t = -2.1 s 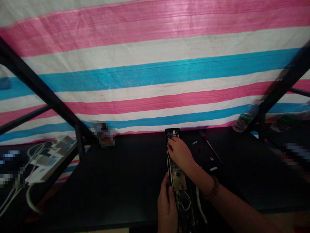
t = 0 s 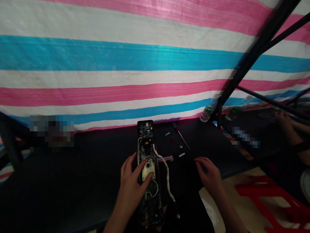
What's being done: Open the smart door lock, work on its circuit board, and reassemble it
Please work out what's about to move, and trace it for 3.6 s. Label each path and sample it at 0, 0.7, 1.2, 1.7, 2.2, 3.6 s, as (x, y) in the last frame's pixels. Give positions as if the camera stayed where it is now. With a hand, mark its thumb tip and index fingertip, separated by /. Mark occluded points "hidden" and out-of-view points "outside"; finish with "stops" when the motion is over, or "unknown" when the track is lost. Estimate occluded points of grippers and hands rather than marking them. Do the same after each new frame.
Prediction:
screwdriver with purple and red handle: (180, 133) (180, 133) (180, 133) (180, 133) (179, 134) (186, 165)
left hand: (148, 172)/(147, 161) (119, 165)/(121, 162) (126, 161)/(126, 161) (120, 172)/(118, 171) (129, 174)/(126, 171) (139, 179)/(136, 175)
right hand: (197, 163)/(194, 161) (198, 174)/(198, 166) (199, 176)/(198, 165) (192, 146)/(191, 144) (177, 131)/(180, 133) (184, 166)/(186, 165)

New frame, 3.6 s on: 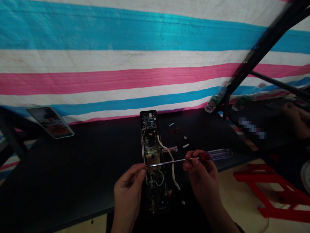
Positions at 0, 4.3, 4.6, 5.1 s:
black metal back plate: (186, 146) (203, 141) (186, 149) (190, 154)
screwdriver with purple and red handle: (196, 158) outside (308, 216) (289, 219)
left hand: (144, 170)/(141, 166) (186, 124)/(189, 120) (182, 153)/(155, 124) (184, 159)/(186, 154)
right hand: (193, 159)/(194, 158) (289, 189)/(269, 170) (268, 185)/(253, 169) (255, 191)/(248, 176)

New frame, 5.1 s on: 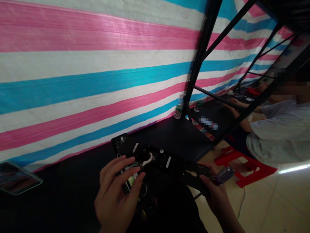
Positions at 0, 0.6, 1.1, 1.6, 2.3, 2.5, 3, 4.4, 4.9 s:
black smart door lock body: (136, 178) (136, 178) (136, 191) (132, 183) (133, 180) stops
black metal back plate: (165, 162) (144, 164) (138, 171) (134, 176) stops
screwdriver with purple and red handle: (212, 184) (177, 180) (165, 191) (158, 202) (158, 202) (158, 196) (153, 188) (171, 168) (181, 163)
left hand: (142, 173)/(140, 170) (119, 199)/(121, 191) (130, 174)/(119, 167) (128, 175)/(117, 168) (128, 175)/(119, 169) (128, 174)/(120, 168) (123, 168)/(119, 163) (107, 174)/(106, 168) (113, 176)/(114, 176)
right hand: (200, 175)/(199, 165) (165, 176)/(167, 169) (153, 196)/(158, 187) (147, 223)/(152, 197) (150, 203)/(146, 192) (148, 198)/(149, 195) (143, 191)/(144, 188) (165, 166)/(164, 170) (184, 154)/(182, 158)

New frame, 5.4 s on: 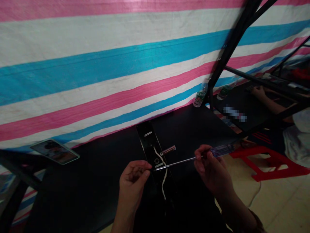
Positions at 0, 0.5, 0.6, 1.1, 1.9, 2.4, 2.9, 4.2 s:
screwdriver with purple and red handle: (200, 157) (200, 157) (200, 156) (193, 159) (208, 170) (200, 156) (183, 120) (155, 108)
small screw: (152, 169) (152, 170) (152, 169) (145, 166) (150, 174) (151, 170) (153, 123) (146, 121)
left hand: (148, 171)/(143, 166) (149, 173)/(143, 172) (149, 173)/(142, 171) (143, 166)/(136, 165) (146, 176)/(137, 179) (149, 174)/(141, 177) (139, 136)/(131, 134) (144, 137)/(138, 132)
right hand: (209, 153)/(202, 151) (209, 152)/(202, 151) (210, 152)/(202, 151) (204, 156)/(196, 154) (212, 173)/(204, 167) (204, 153)/(198, 153) (180, 118)/(177, 120) (147, 109)/(148, 111)

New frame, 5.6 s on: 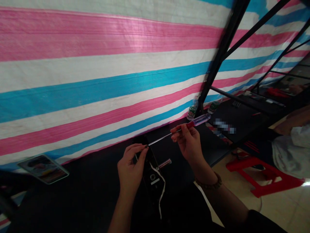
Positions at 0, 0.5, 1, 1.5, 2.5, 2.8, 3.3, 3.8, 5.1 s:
screwdriver with purple and red handle: (180, 130) (185, 134) (162, 129) (159, 128) (168, 128) (175, 132) (178, 131) (169, 130) (161, 129)
small screw: (147, 146) (149, 150) hidden hidden (141, 140) (144, 143) (147, 147) (146, 137) hidden
left hand: (146, 149)/(146, 148) (147, 152)/(148, 150) (142, 149)/(131, 143) (141, 150)/(131, 143) (140, 148)/(134, 141) (143, 147)/(142, 144) (144, 151)/(146, 149) (139, 149)/(133, 140) (139, 154)/(133, 148)
right hand: (182, 124)/(177, 129) (183, 131)/(178, 136) (158, 126)/(155, 131) (154, 126)/(152, 130) (168, 123)/(165, 127) (176, 127)/(173, 131) (174, 128)/(171, 133) (166, 126)/(160, 132) (155, 128)/(151, 132)

